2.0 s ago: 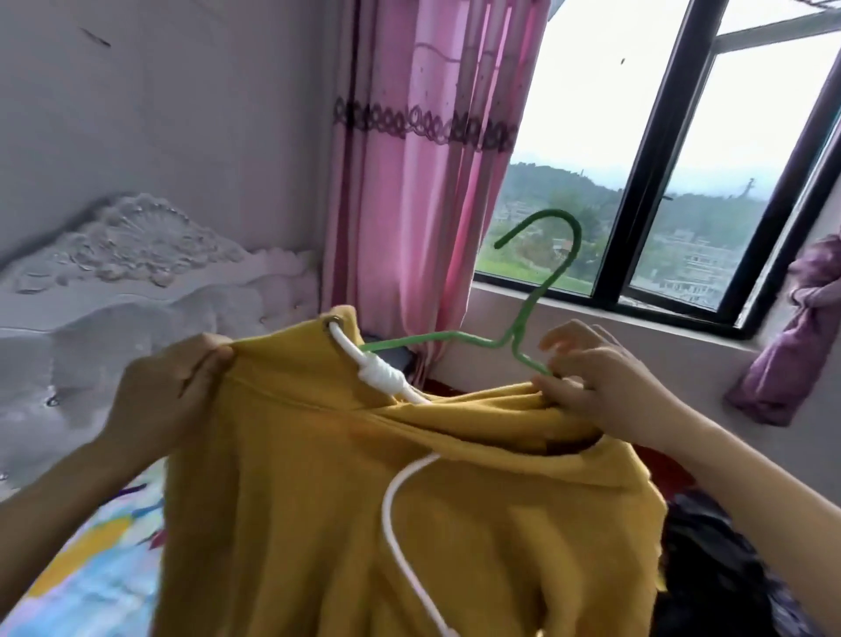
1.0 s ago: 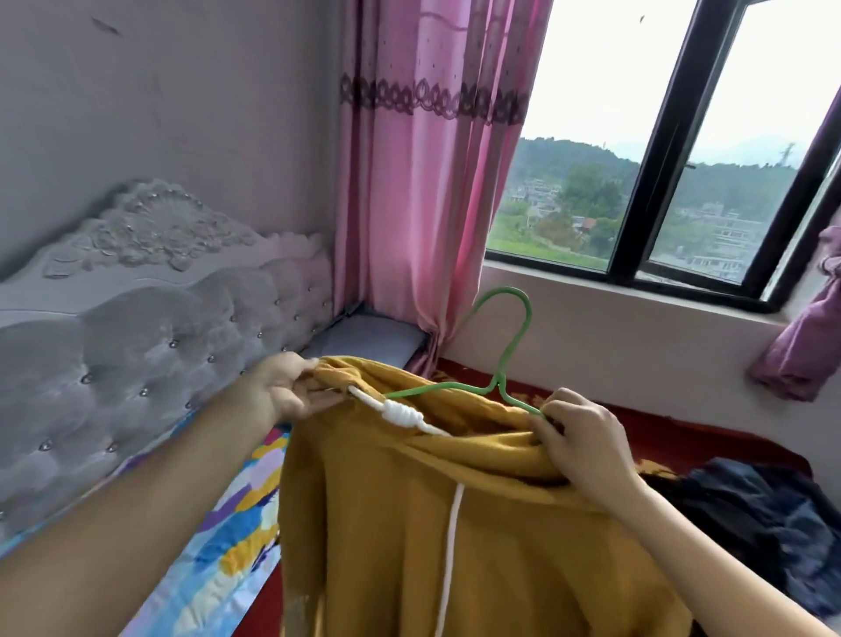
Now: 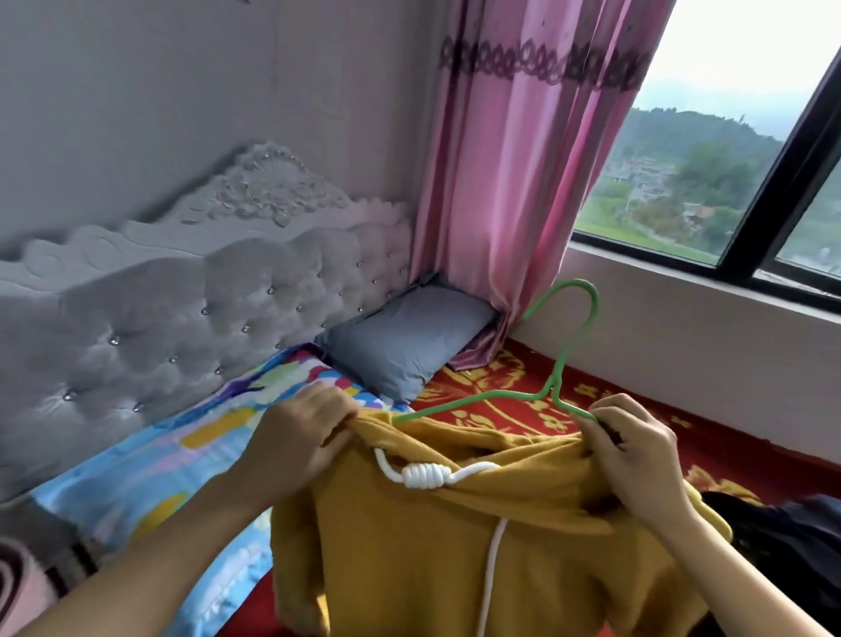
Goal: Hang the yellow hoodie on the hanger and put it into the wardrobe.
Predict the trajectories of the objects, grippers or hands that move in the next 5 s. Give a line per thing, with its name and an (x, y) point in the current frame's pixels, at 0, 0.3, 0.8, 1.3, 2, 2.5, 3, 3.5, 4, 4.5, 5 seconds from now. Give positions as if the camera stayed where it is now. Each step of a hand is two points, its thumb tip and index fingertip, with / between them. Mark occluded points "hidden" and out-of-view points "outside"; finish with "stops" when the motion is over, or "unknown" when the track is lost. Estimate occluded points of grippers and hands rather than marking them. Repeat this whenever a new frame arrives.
yellow hoodie: (480, 545) (420, 549) outside hidden hidden hidden hidden hidden hidden hidden hidden
green hanger: (552, 387) (478, 394) outside hidden hidden hidden hidden hidden hidden hidden hidden
left hand: (368, 421)/(361, 414) (262, 503)/(255, 444) unknown
right hand: (576, 424)/(576, 420) (500, 427)/(502, 440) outside unknown

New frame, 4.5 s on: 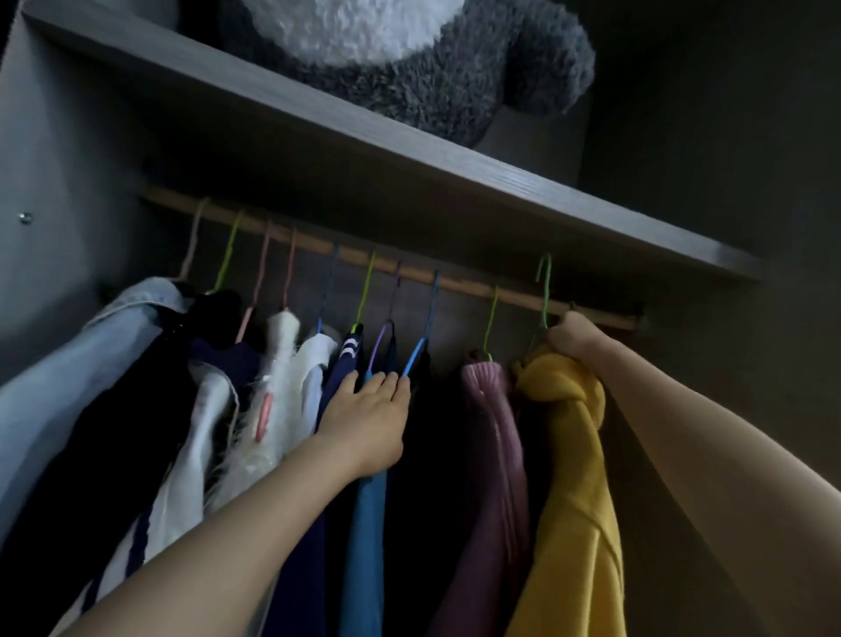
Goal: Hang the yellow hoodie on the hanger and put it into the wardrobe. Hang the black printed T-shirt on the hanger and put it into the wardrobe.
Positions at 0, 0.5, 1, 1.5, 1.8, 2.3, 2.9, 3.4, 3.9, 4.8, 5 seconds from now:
yellow hoodie: (569, 499) (543, 529) (543, 529) (543, 529) hidden hidden hidden hidden hidden hidden hidden
green hanger: (544, 313) (520, 343) (520, 343) (520, 343) hidden hidden hidden hidden hidden hidden hidden
pink hanger: (581, 417) (581, 417) (623, 402) outside hidden hidden hidden hidden hidden hidden hidden
left hand: (389, 417)/(405, 362) (386, 421)/(406, 366) (427, 447)/(433, 380) outside/(793, 595) outside unknown
right hand: (548, 333)/(548, 335) (555, 349)/(570, 359) (638, 397)/(626, 396) outside unknown

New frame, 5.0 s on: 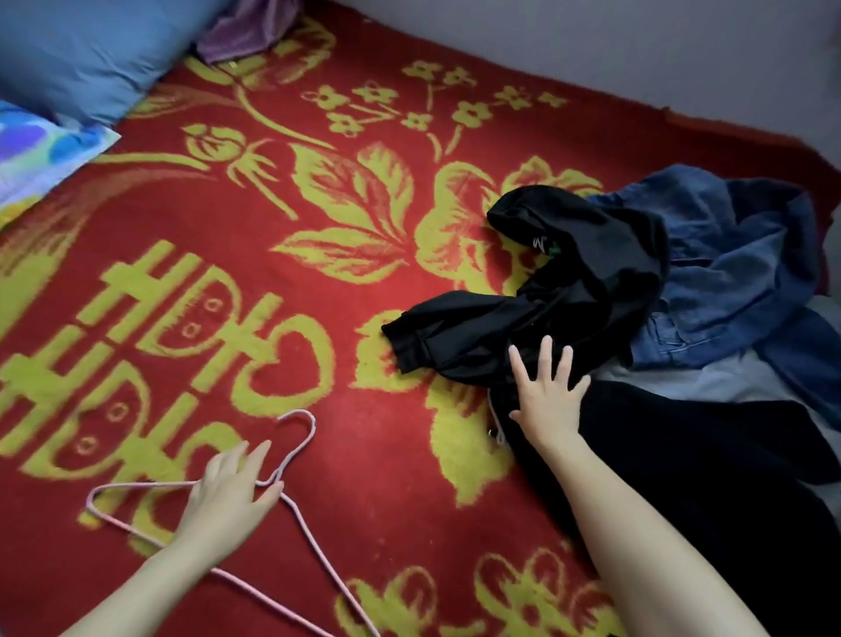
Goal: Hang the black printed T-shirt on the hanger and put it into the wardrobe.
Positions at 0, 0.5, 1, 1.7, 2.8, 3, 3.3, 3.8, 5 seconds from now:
black printed T-shirt: (559, 289) (562, 303) (548, 386) (431, 636) outside outside outside outside (82, 460)
left hand: (282, 473)/(265, 430) (284, 511)/(269, 463) (256, 573)/(242, 507) outside/(188, 555) unknown
right hand: (505, 408)/(519, 340) (547, 429)/(538, 395) (545, 594)/(550, 583) outside unknown

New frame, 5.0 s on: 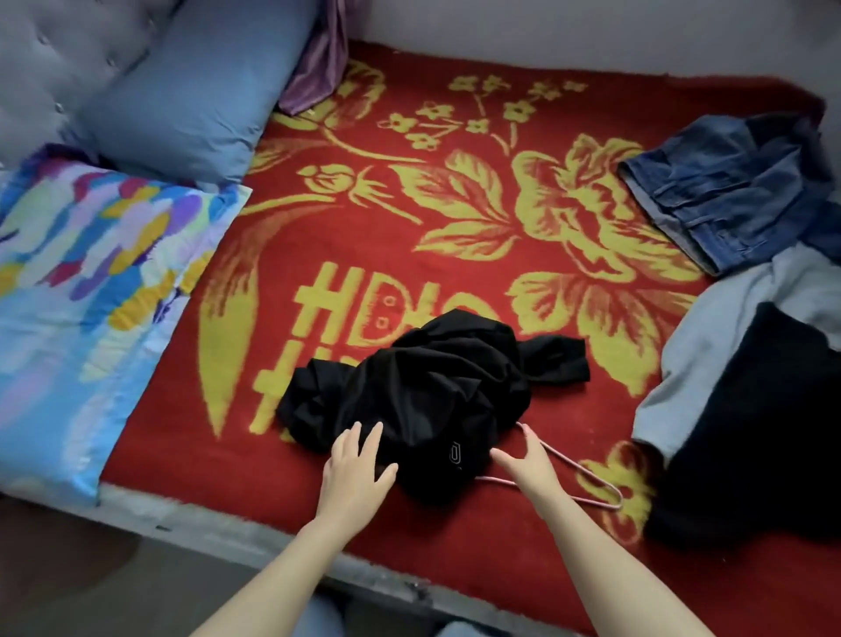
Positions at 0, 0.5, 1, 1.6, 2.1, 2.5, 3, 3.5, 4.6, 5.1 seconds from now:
pink hanger: (552, 466) (552, 466) (552, 466) (552, 466) (552, 466) (552, 466) (552, 466) (552, 466) (469, 492) (480, 383)
black printed T-shirt: (427, 394) (395, 382) (303, 354) (331, 355) (331, 355) (345, 356) (322, 332) (351, 349) stops
left hand: (392, 455)/(373, 414) (236, 386)/(229, 353) (211, 280)/(222, 273) (235, 393)/(217, 361) (259, 383)/(242, 345) (283, 354)/(289, 348) (197, 237)/(205, 254) (262, 327)/(234, 294) (290, 437)/(275, 410) (292, 298)/(269, 280)
right hand: (489, 453)/(520, 426) (392, 400)/(398, 405) (258, 276)/(296, 243) (366, 417)/(382, 395) (404, 407)/(392, 370) (430, 380)/(425, 372) (438, 239)/(433, 246) (451, 336)/(465, 322) (476, 455)/(483, 459) (472, 340)/(474, 362)

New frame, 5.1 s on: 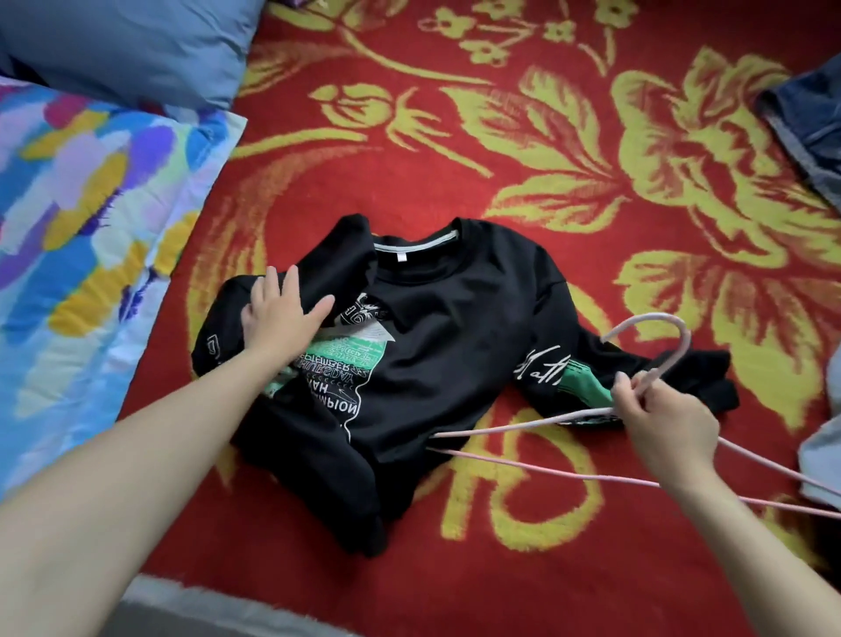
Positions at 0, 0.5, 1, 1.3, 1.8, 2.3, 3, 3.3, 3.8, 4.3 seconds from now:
pink hanger: (631, 440) (565, 320) (539, 325) (540, 339) (557, 371) (653, 346) (708, 378) hidden hidden hidden
black printed T-shirt: (407, 361) (403, 366) (400, 364) (388, 363) (400, 367) (369, 385) (265, 482) outside hidden hidden
left hand: (325, 294)/(288, 264) (350, 266)/(320, 234) (336, 286)/(344, 291) (350, 474)/(364, 426) (381, 338)/(382, 327) (236, 273)/(261, 266) (34, 339)/(79, 319) unknown
right hand: (621, 375)/(634, 415) (606, 266)/(594, 297) (544, 311)/(556, 325) (544, 306)/(556, 332) (569, 345)/(580, 373) (744, 278)/(731, 348) outside unknown

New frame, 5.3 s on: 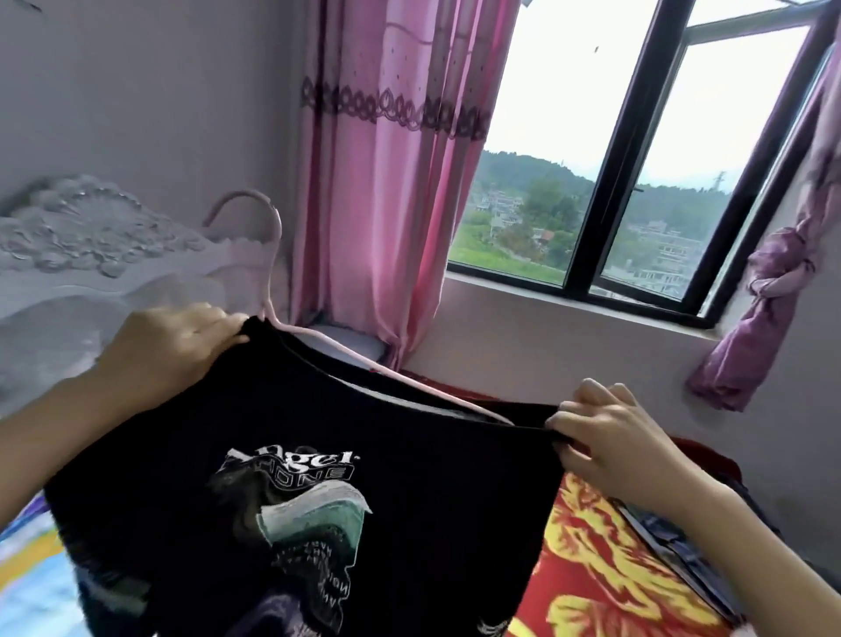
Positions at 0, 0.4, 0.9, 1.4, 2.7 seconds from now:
pink hanger: (289, 335) (407, 330) (497, 315) (521, 310) hidden
black printed T-shirt: (309, 499) (404, 513) (466, 520) (467, 511) hidden
left hand: (253, 321)/(245, 312) (384, 327)/(380, 313) (308, 350)/(320, 344) (371, 315)/(381, 319) unknown
right hand: (551, 451)/(553, 451) (469, 357)/(456, 332) (557, 356)/(583, 376) (573, 353)/(578, 373) unknown

